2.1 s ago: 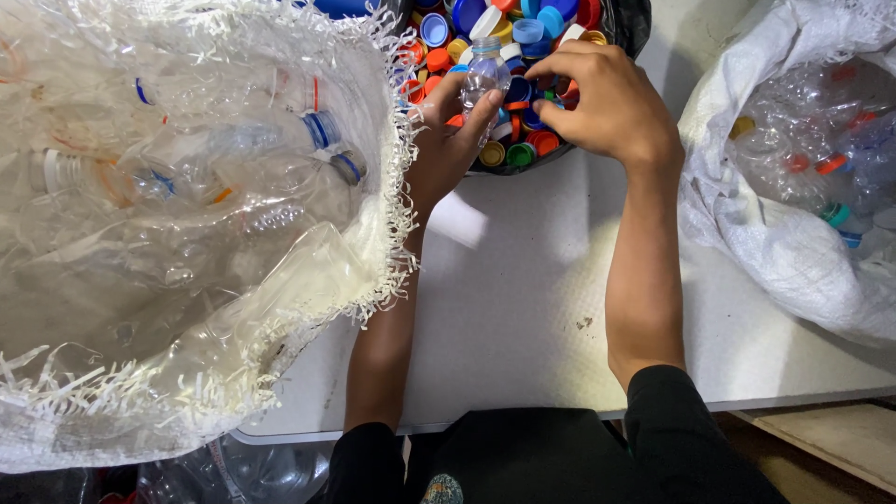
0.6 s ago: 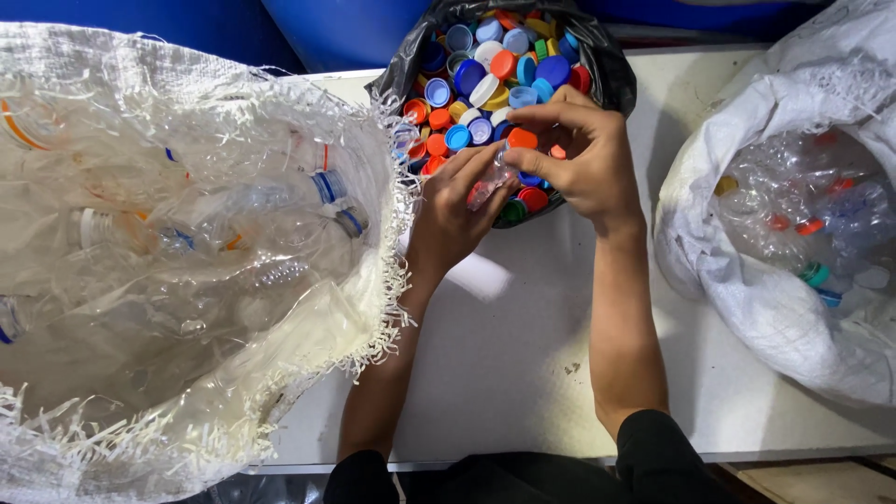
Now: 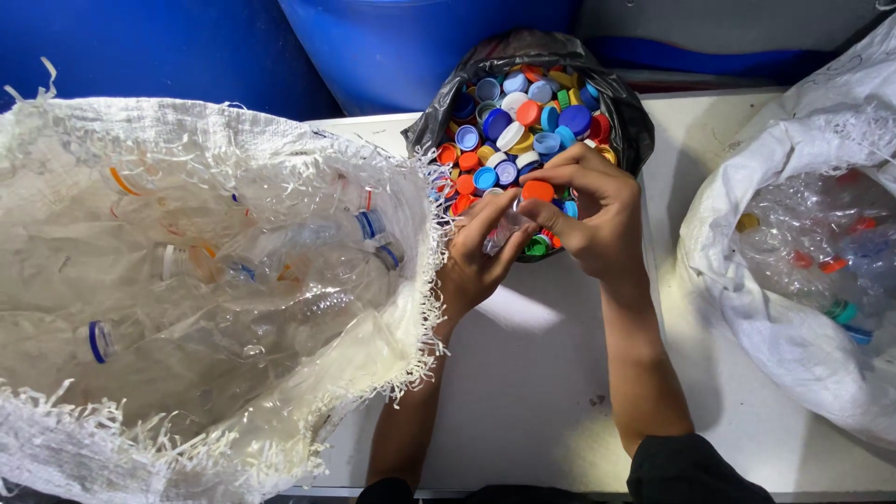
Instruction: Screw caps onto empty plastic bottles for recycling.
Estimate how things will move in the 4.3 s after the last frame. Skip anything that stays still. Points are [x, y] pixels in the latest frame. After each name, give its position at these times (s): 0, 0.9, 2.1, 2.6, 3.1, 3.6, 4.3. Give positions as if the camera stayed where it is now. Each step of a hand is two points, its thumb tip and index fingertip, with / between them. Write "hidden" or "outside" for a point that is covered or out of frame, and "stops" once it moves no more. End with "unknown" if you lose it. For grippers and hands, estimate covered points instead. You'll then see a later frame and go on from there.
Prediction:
small clear plastic bottle: [507, 228] [512, 235] [545, 223] [820, 253] [847, 293] hidden hidden
orange-red bottle cap: [538, 192] [540, 197] [576, 187] outside [864, 301] [831, 339] [831, 339]
left hand: [533, 235]/[518, 192] [540, 242]/[521, 198] [571, 224]/[552, 189] [761, 269]/[770, 214] [832, 296]/[867, 275] [670, 250]/[674, 222] [266, 410]/[163, 352]
right hand: [520, 214]/[524, 183] [531, 213]/[524, 192] [561, 205]/[564, 175] [861, 276]/outside [854, 303]/[874, 289] [885, 218]/outside [272, 326]/[211, 299]

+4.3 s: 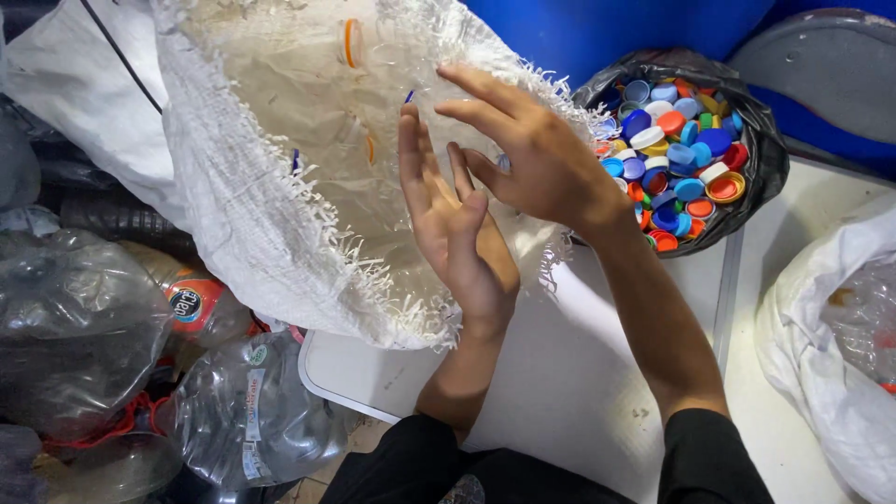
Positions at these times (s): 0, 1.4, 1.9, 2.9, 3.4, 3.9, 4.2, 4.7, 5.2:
clear wide-mouth bottle with orange ring: [395, 53] [632, 176] [666, 189] [677, 247] [680, 260] [711, 288] [691, 319] [696, 292] [685, 305]
wide yellow bottle cap: [725, 186] [725, 186] [743, 183] [734, 235] [750, 244] [789, 265] [792, 282] [781, 281] [770, 279]
left hand: [483, 193]/[404, 128] [723, 203]/[636, 119] [698, 218]/[711, 143] [698, 273]/[738, 207] [707, 282]/[752, 213] [745, 325]/[773, 257] [710, 293]/[780, 316] [721, 310]/[743, 246] [708, 354]/[726, 319]
right hand: [461, 161]/[442, 107] [702, 256]/[730, 197] [744, 192]/[781, 151] [757, 259]/[771, 217] [753, 272]/[775, 211] [792, 238]/[795, 243] [785, 252]/[774, 259] [772, 222]/[762, 235] [781, 264]/[794, 268]

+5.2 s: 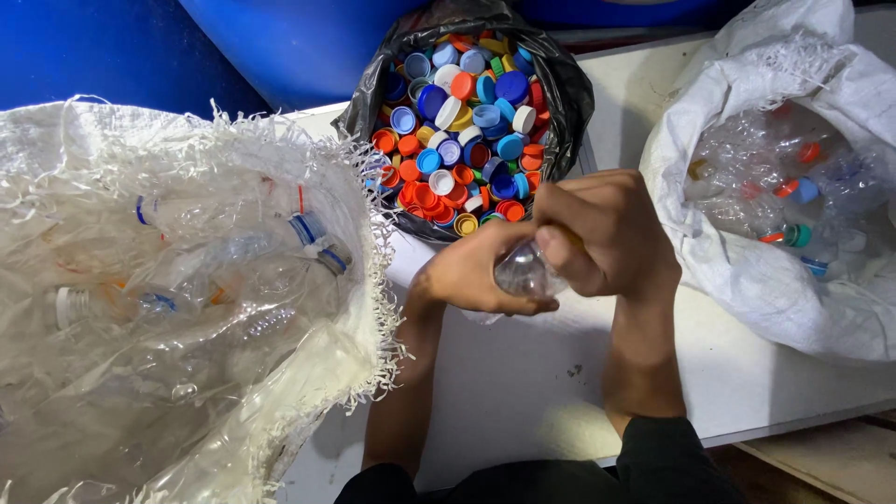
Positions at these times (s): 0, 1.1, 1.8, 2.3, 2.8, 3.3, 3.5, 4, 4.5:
clear wide-mouth bottle with orange ring: [526, 270] [579, 295] [608, 245] outside [859, 254] hidden hidden hidden hidden
wide yellow bottle cap: [560, 234] [615, 243] [870, 266] outside outside [854, 328] stops
crumpled clear bottle with blue ring: [242, 259] [242, 259] [242, 259] [242, 259] [242, 259] [242, 259] [242, 259] [242, 259] [233, 283]
left hand: [543, 328]/[550, 281] [596, 339]/[593, 317] [616, 259]/[616, 211] [837, 260]/[836, 191] [845, 245]/[892, 212] [677, 280]/[685, 234] [514, 359]/[430, 321] [146, 476]/[31, 418] [145, 483]/[51, 403]
right hand: [545, 232]/[563, 225] [617, 233]/[629, 231] [630, 194]/[638, 205] outside [873, 239]/outside [789, 205]/[833, 165] [535, 259]/[544, 241] [284, 300]/[254, 295] [275, 333]/[240, 298]

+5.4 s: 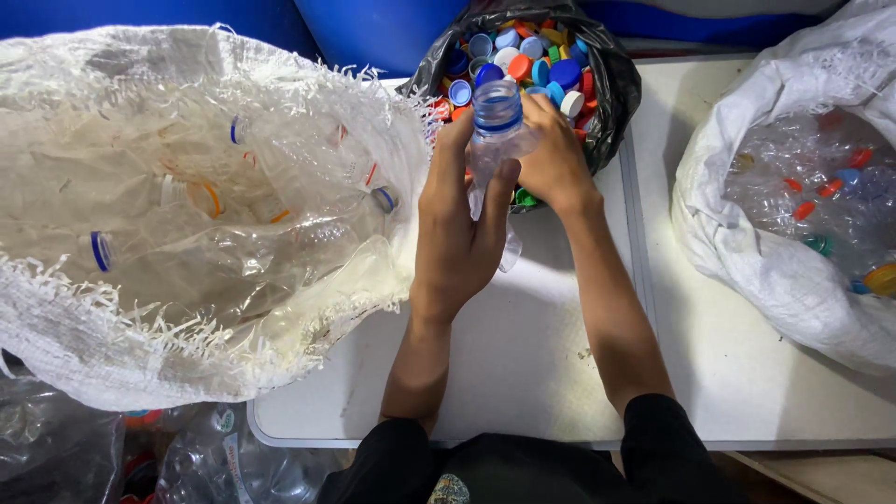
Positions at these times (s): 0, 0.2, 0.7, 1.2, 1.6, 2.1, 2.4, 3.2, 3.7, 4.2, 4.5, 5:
crumpled clear bottle with blue ring: [497, 168] [517, 191] [534, 202] [530, 227] [540, 229] [545, 247] [579, 192] [736, 228] [845, 249] hidden hidden hidden
dark blue bottle cap: hidden hidden [583, 76] [600, 160] [605, 177] [613, 192] [613, 151] [872, 246] hidden hidden hidden hidden
left hand: [513, 166]/[478, 116] [516, 164]/[510, 114] [555, 154]/[580, 147] [566, 186]/[574, 196] [581, 203]/[590, 188] [577, 208]/[606, 215] [607, 198]/[591, 154] [741, 245]/[736, 198] [878, 260]/outside [805, 260]/[858, 201] [597, 224]/[569, 162] [162, 373]/[83, 319]
right hand: [490, 143]/[497, 117] [500, 153]/[503, 137] [587, 102]/[595, 56] [617, 176]/[620, 145] [607, 202]/[608, 145] [609, 216]/[611, 164] [601, 161]/[617, 140] [868, 249]/outside [885, 280]/outside outside [661, 191]/[682, 174] [283, 305]/[226, 247]

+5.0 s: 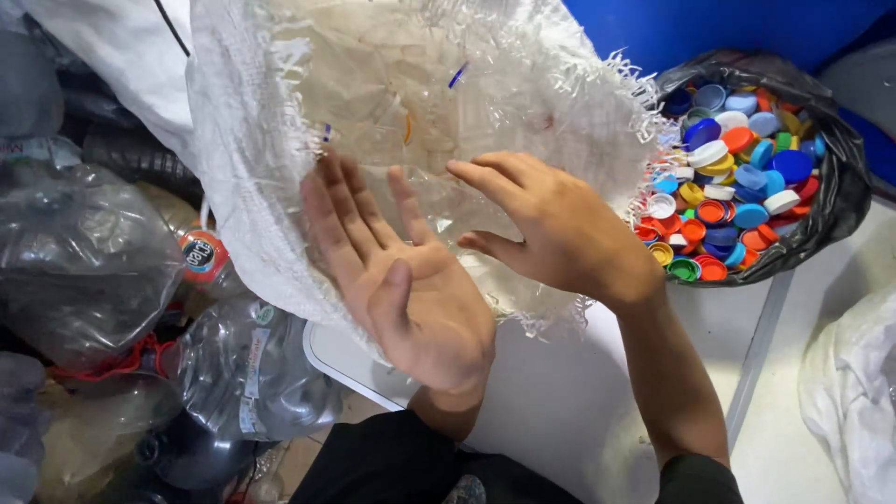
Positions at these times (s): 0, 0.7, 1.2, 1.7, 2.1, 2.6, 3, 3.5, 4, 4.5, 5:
large clear plastic bottle: [441, 210] [434, 196] [671, 146] [763, 254] [695, 357] [675, 313] [651, 309] [657, 350] [667, 340] [663, 350] [627, 332]
navy bottle cap: hidden hidden hidden hidden hidden hidden hidden hidden [738, 220] [721, 227] [790, 215]
left hand: [409, 261]/[323, 171] [359, 289]/[255, 217] [661, 228]/[577, 188] [779, 293]/[751, 189] [744, 420]/[827, 298] [722, 367]/[751, 268] [751, 367]/[780, 270] [737, 401]/[782, 319] [777, 377]/[791, 277] [772, 393]/[791, 287] [733, 357]/[741, 265]
right hand: [466, 243]/[454, 163] [524, 234]/[516, 161] [750, 266]/[854, 210] [858, 360]/outside [758, 385]/[775, 330] [828, 298]/[847, 274] [786, 296]/[806, 258] [737, 259]/[725, 239] [727, 281]/[746, 208] [718, 243]/[741, 222] [782, 224]/[800, 215]

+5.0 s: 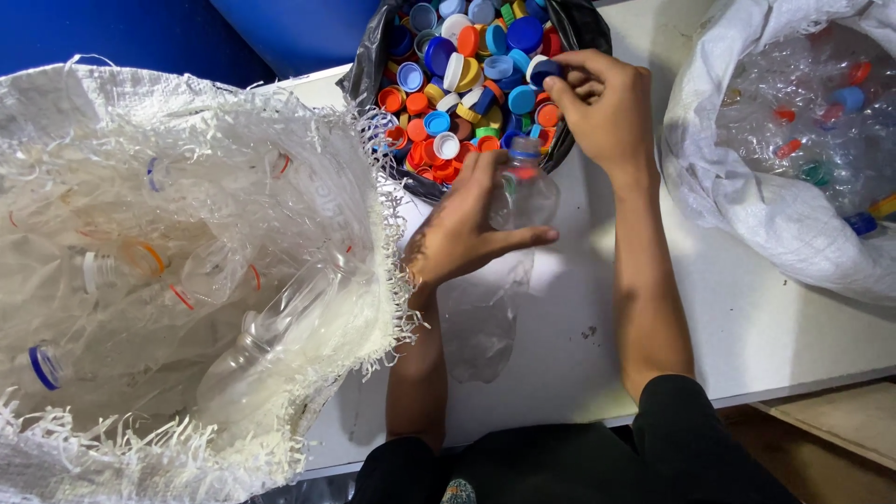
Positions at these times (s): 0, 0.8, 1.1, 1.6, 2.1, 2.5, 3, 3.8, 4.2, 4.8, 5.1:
large clear plastic bottle: [500, 259] [454, 209] [451, 204] [495, 200] [496, 202] [493, 198] [504, 203] [507, 203] [510, 198] [510, 204] [535, 182]
blue ribbed bottle cap: [511, 136] [511, 136] [517, 140] [532, 98] [549, 119] [553, 122] [561, 125] [571, 130] [567, 136] [570, 135] [578, 125]
left hand: [554, 246]/[518, 155] [490, 163]/[413, 91] [489, 158]/[413, 86] [540, 202]/[516, 113] [534, 203]/[514, 119] [532, 198]/[523, 125] [546, 202]/[532, 127] [550, 207]/[540, 132] [554, 212]/[544, 136] [549, 221]/[539, 142] [572, 205]/[556, 137]
right hand: [544, 86]/[553, 67] [525, 134]/[517, 106] [519, 137]/[520, 120] [557, 89]/[558, 77] [561, 136]/[564, 117] [555, 140]/[552, 109] [634, 110]/[594, 63] [628, 88]/[594, 87] [561, 154]/[566, 121] [581, 161]/[570, 113] [576, 149]/[591, 113]

